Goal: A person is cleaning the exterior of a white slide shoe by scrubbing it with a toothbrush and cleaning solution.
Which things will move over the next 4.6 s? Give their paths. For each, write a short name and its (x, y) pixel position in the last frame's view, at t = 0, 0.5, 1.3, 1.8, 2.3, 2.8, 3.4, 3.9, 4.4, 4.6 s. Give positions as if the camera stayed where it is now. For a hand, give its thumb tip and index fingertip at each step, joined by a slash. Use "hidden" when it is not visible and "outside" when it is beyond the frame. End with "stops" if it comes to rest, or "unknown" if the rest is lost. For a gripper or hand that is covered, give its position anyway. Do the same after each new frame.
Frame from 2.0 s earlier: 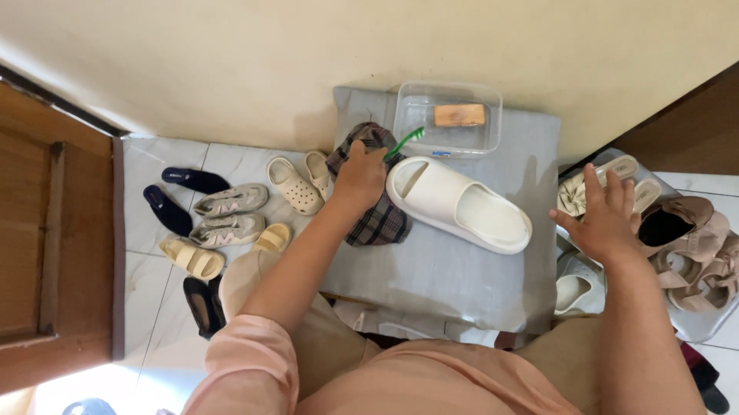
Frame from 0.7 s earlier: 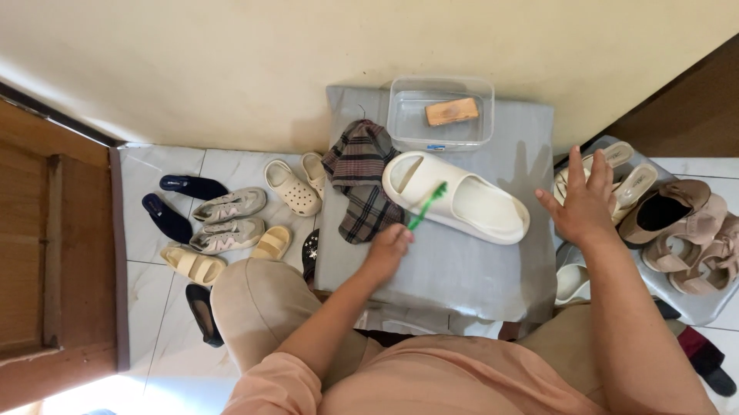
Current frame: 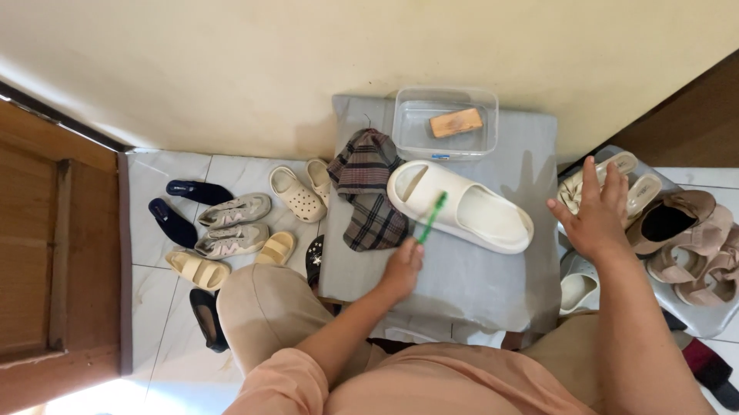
green toothbrush: (431, 219) (424, 207) (407, 195) (406, 197) (422, 207) (419, 200) (406, 187) (423, 197) stops
left hand: (416, 242)/(417, 254) (412, 234)/(412, 249) (396, 224)/(397, 238) (394, 224)/(393, 240) (405, 229)/(407, 243) (403, 220)/(404, 236) (392, 196)/(384, 205) (401, 209)/(392, 220) (402, 199)/(390, 218) (401, 200)/(397, 216)

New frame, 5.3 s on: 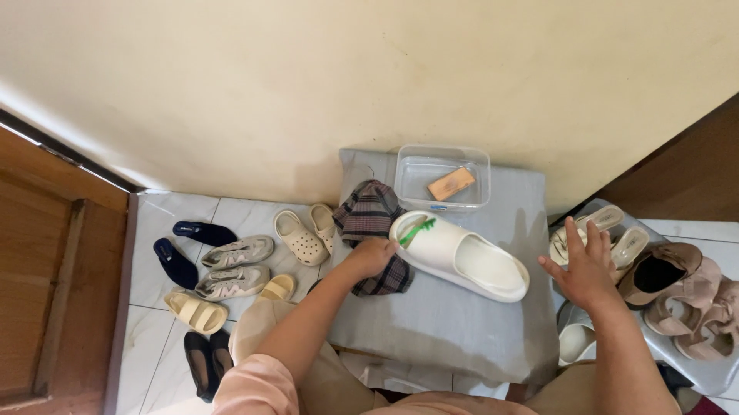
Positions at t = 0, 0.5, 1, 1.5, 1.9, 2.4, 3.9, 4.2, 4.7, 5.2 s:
green toothbrush: (412, 233) (423, 242) (427, 247) (426, 243) (425, 242) (432, 245) (419, 237) (418, 237) (418, 234) (426, 244)
left hand: (400, 243)/(387, 261) (403, 249)/(402, 251) (408, 252)/(400, 267) (408, 251)/(394, 270) (407, 247)/(391, 265) (412, 252)/(399, 271) (404, 245)/(389, 262) (403, 245)/(395, 263) (403, 245)/(393, 262) (407, 251)/(403, 263)

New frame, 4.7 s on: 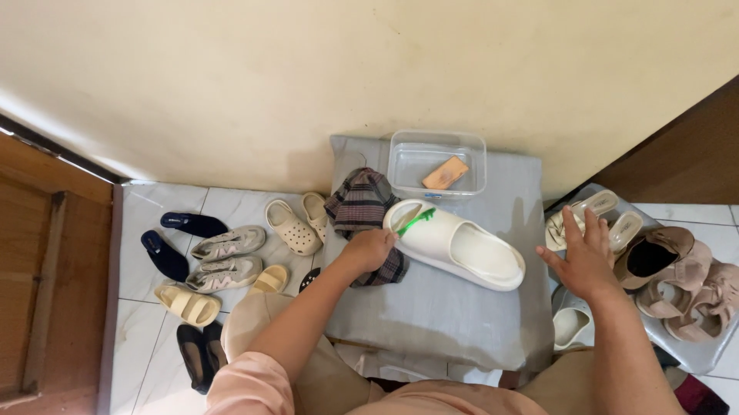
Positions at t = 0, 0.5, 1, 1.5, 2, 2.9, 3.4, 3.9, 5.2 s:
green toothbrush: (412, 222) (421, 232) (426, 237) (419, 231) (413, 225) (411, 224) (425, 234) (431, 239) (425, 239)
left hand: (397, 234)/(387, 251) (401, 239)/(398, 251) (406, 245)/(401, 257) (402, 241)/(393, 260) (399, 237)/(394, 251) (397, 235)/(394, 251) (407, 245)/(400, 262) (411, 251)/(408, 263) (407, 248)/(399, 264)

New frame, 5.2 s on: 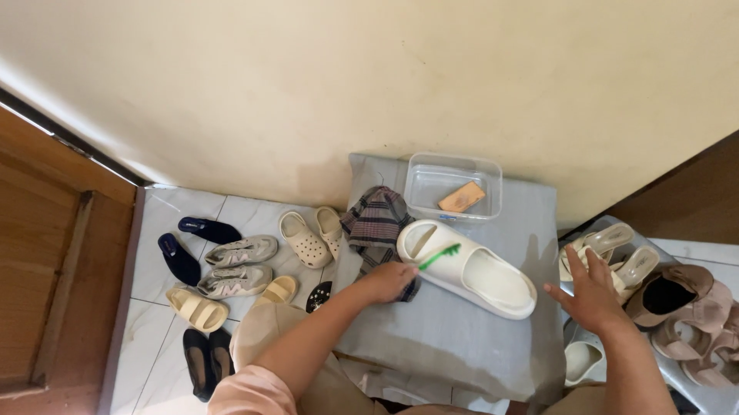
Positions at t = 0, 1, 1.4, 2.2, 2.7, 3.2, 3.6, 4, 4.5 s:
green toothbrush: (435, 258) (425, 248) (422, 246) (425, 247) (421, 246) (437, 262) stops
left hand: (417, 266)/(408, 281) (412, 260)/(409, 266) (409, 256)/(405, 269) (410, 259)/(409, 271) (407, 256)/(401, 271) (416, 268)/(404, 289) (416, 266)/(410, 281) stops
right hand: (548, 284)/(570, 247) (546, 284)/(569, 248) (546, 284)/(569, 248) (546, 285)/(568, 248) (542, 284)/(562, 243) (542, 260)/(588, 223) (543, 256)/(594, 221) (547, 262)/(602, 226) (501, 294)/(517, 265)

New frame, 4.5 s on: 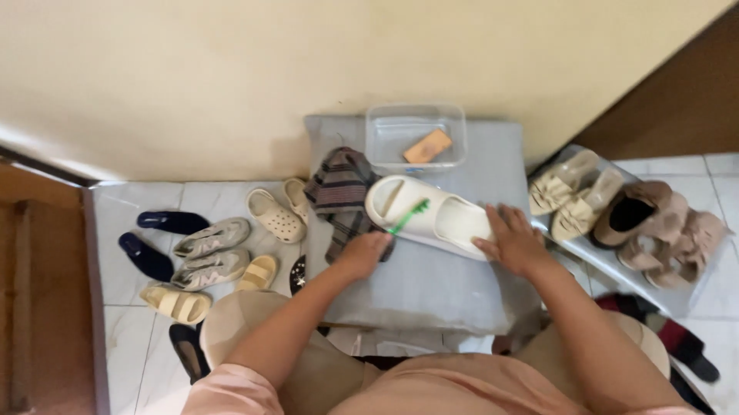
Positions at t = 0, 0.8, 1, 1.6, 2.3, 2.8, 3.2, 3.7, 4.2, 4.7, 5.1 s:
green toothbrush: (406, 217) (393, 211) (409, 222) (392, 201) (414, 215) (387, 148) (392, 139) (397, 125) (382, 141) (376, 154) (372, 166)
left hand: (387, 233)/(385, 242) (380, 232)/(379, 244) (389, 235)/(386, 248) (379, 212)/(375, 223) (394, 225)/(385, 237) (373, 156)/(367, 143) (377, 142)/(374, 134) (384, 146)/(380, 126) (365, 173)/(362, 144) (360, 186)/(359, 158) (362, 199)/(361, 184)
right hand: (475, 240)/(488, 209) (467, 244)/(490, 198) (466, 237)/(502, 180) (472, 262)/(482, 209) stops

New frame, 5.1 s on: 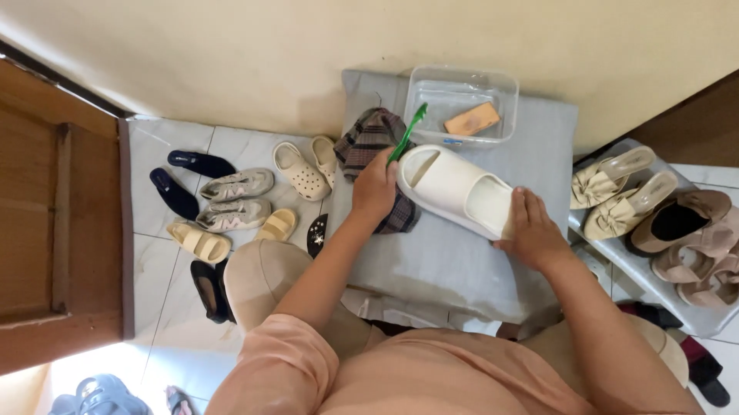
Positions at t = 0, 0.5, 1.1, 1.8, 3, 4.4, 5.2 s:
green toothbrush: (408, 133) (419, 194) (416, 198) (417, 193) (437, 213) (431, 212) (442, 221)
left hand: (393, 165)/(393, 149) (407, 224)/(406, 221) (404, 231)/(406, 226) (407, 226)/(406, 223) (416, 237)/(417, 234) (413, 238)/(415, 235) (423, 244)/(423, 248)

